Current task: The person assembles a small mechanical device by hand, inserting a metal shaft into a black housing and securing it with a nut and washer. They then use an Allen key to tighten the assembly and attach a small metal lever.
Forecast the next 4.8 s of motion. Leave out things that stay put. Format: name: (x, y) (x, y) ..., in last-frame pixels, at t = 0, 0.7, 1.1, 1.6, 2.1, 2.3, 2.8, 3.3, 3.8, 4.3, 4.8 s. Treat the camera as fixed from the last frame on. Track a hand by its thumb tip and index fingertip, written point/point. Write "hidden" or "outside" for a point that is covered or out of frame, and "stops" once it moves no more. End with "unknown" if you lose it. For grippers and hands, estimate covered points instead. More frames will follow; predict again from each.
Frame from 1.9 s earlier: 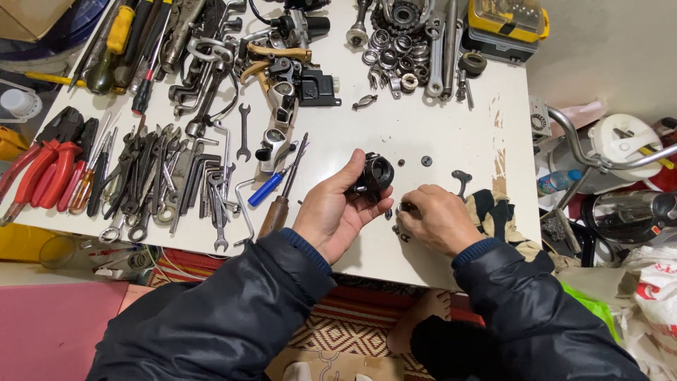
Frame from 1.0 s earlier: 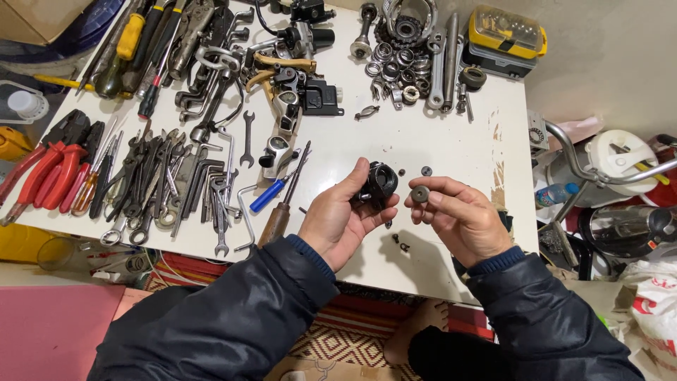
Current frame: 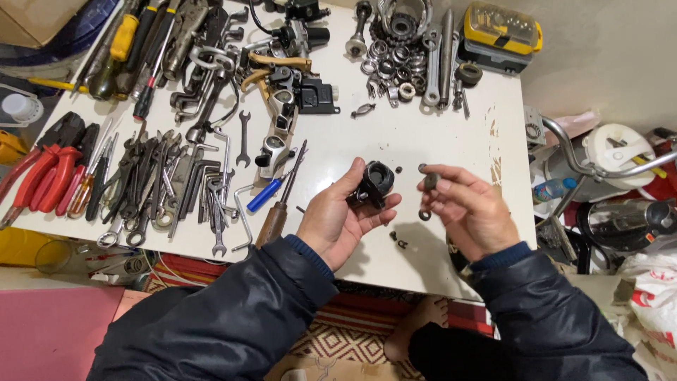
round metal cap bolt: (431, 182) (432, 232) (429, 233) (424, 235) stops
small dark flat washer: (422, 167) (422, 167) (422, 167) (422, 167) (422, 167) (422, 167) (422, 167) (422, 167) (420, 170) (438, 227) (435, 230)
left hand: (359, 159)/(383, 180) (356, 156)/(381, 176) (353, 153)/(377, 172) (355, 155)/(378, 173) (354, 152)/(377, 172) (358, 154)/(380, 173) (357, 154)/(380, 173) (357, 153)/(379, 171) (354, 151)/(376, 170) (373, 155)/(393, 176) (370, 157)/(390, 176)
right hand: (441, 184)/(427, 168) (426, 239)/(426, 226) (423, 239)/(424, 232) (426, 245)/(424, 228) (426, 233)/(428, 222) (419, 242)/(423, 230) (422, 226)/(423, 225) (427, 173)/(435, 164) (420, 172)/(427, 169) (440, 234)/(440, 220) (441, 243)/(439, 241)

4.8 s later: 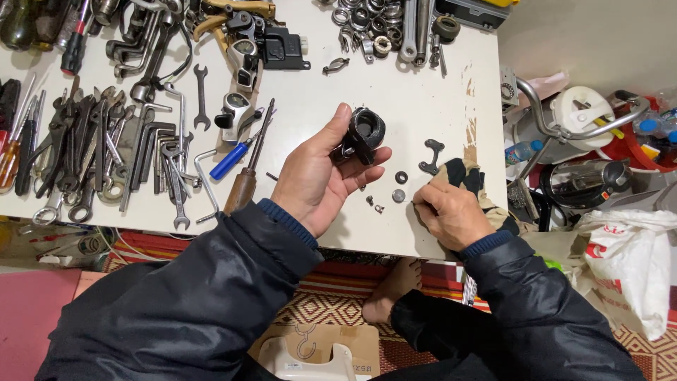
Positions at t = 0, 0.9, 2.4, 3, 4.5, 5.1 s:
black cylindrical housing: (362, 134) (362, 134) (365, 136) (365, 137) (393, 157) (394, 156)
round metal cap bolt: (399, 196) (399, 196) (400, 197) (405, 195) (436, 150) (442, 147)
left hand: (346, 107)/(368, 130) (345, 107)/(367, 129) (349, 110)/(369, 133) (350, 111)/(369, 133) (385, 127)/(399, 153) (386, 127)/(400, 153)
right hand: (419, 204)/(417, 202) (408, 202)/(416, 190) (398, 204)/(394, 189) (399, 206)/(402, 189) (444, 162)/(441, 133) (450, 154)/(442, 127)

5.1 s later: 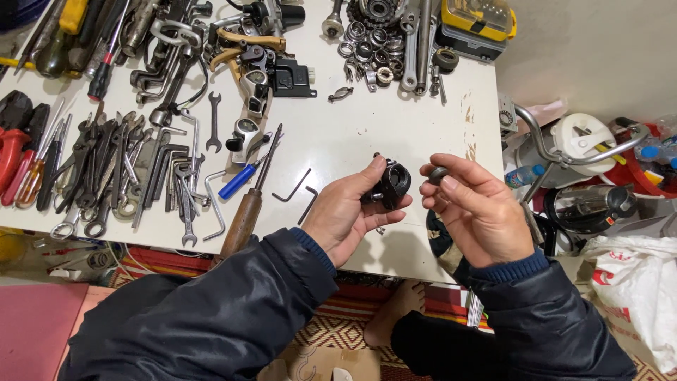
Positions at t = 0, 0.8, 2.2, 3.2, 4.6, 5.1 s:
black cylindrical housing: (391, 183) (393, 186) (391, 204) stops
round metal cap bolt: (438, 175) (428, 178) (404, 197) stops
left hand: (383, 156)/(398, 180) (385, 158)/(396, 182) (393, 174)/(396, 196) (394, 176)/(396, 196) stops
right hand: (445, 182)/(437, 156) (429, 191)/(442, 159) (403, 200)/(403, 184) (406, 198)/(405, 182) (409, 202)/(415, 192) (412, 203)/(413, 190)

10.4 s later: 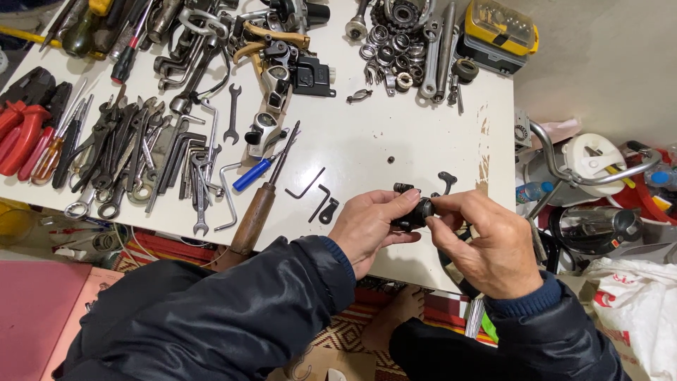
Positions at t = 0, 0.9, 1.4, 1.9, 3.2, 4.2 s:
right hand: (430, 217)/(434, 202) (429, 215)/(435, 198) (435, 217)/(431, 203) (434, 211)/(436, 204) (429, 220)/(433, 208) (428, 227)/(438, 220)

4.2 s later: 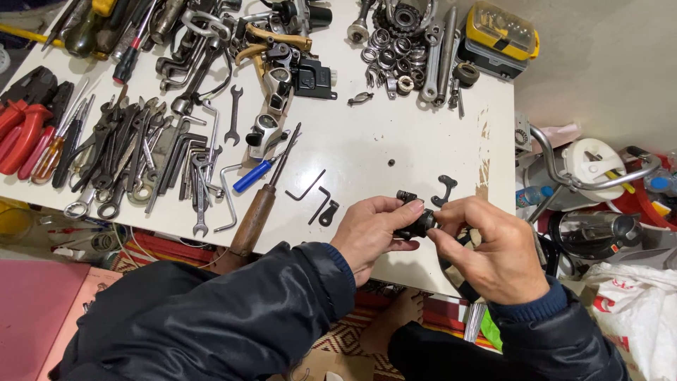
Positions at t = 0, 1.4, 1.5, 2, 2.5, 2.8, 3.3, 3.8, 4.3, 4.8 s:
black cylindrical housing: (415, 220) (415, 223) (416, 220) (411, 219) (360, 141) (331, 120) (336, 138) (334, 143) (346, 145) (366, 166)
round metal cap bolt: (429, 220) (430, 221) (431, 215) (425, 215) (371, 128) (339, 105) (344, 125) (343, 130) (354, 135) (379, 159)
black Allen key: (322, 204) (322, 204) (322, 204) (322, 204) (322, 204) (322, 204) (345, 189) (373, 170) (408, 146) (410, 166)
left hand: (423, 200)/(413, 210) (423, 199)/(415, 213) (420, 196)/(415, 213) (417, 195)/(411, 210) (352, 110)/(369, 129) (314, 91)/(333, 103) (320, 112)/(335, 121) (323, 116)/(338, 131) (333, 118)/(345, 136) (361, 137)/(365, 160)
right hand: (429, 231)/(439, 224) (440, 217)/(436, 215) (435, 221)/(438, 210) (432, 219)/(431, 208) (396, 202)/(396, 194) (349, 198)/(343, 199) (342, 194)/(327, 184) (337, 191)/(331, 183) (429, 160)/(419, 154) (433, 178)/(425, 172)

